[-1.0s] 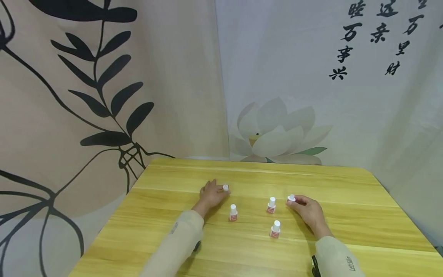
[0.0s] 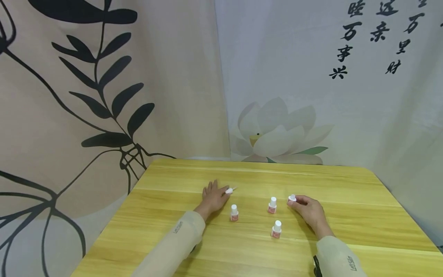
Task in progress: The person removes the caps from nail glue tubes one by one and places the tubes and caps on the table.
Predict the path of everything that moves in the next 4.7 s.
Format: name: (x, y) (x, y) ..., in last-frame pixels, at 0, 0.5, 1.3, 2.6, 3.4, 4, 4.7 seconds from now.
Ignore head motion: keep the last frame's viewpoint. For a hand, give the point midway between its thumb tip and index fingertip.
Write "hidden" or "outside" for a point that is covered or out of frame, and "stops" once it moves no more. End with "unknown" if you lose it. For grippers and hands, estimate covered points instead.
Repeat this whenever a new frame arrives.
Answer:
left hand: (225, 190) (229, 193) (222, 192) (225, 173) (260, 183) (269, 197) (271, 201)
right hand: (286, 200) (287, 199) (286, 199) (287, 200) (273, 206) (267, 205) (267, 207)

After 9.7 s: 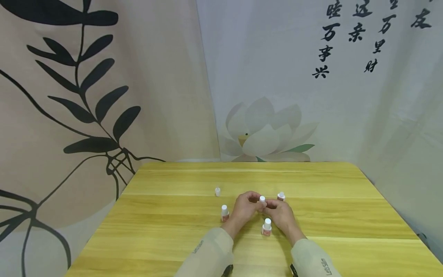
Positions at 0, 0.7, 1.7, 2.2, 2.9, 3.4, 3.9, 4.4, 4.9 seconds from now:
white nail glue brush cap: (262, 199) (262, 199) (262, 199) (261, 192) (257, 190) stops
left hand: (260, 201) (259, 200) (260, 200) (259, 194) (255, 192) stops

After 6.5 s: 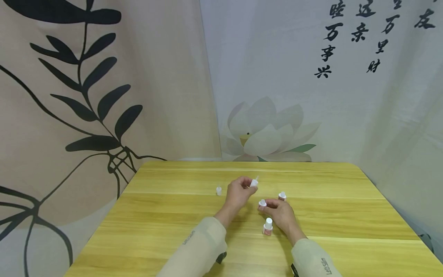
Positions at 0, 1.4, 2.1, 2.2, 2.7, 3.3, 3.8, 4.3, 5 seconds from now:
white nail glue brush cap: (254, 183) (218, 171) (202, 183) (202, 184) (203, 192) (206, 197) stops
left hand: (251, 185) (215, 174) (200, 185) (199, 187) (200, 195) (202, 199) (201, 200) (190, 196) (234, 199)
right hand: (256, 205) (256, 205) (256, 205) (256, 205) (256, 205) (256, 206) (257, 206) (258, 205) (271, 216)

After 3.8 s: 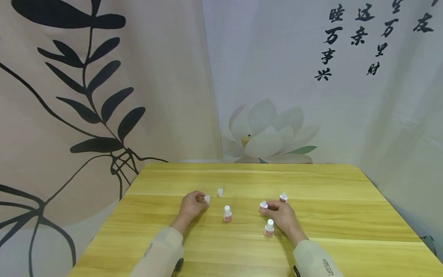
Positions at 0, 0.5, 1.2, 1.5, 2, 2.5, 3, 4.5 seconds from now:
left hand: (202, 201) (192, 197) (235, 200) (255, 212) (269, 223) stops
right hand: (258, 207) (259, 206) (273, 218) (267, 225) (264, 230) stops

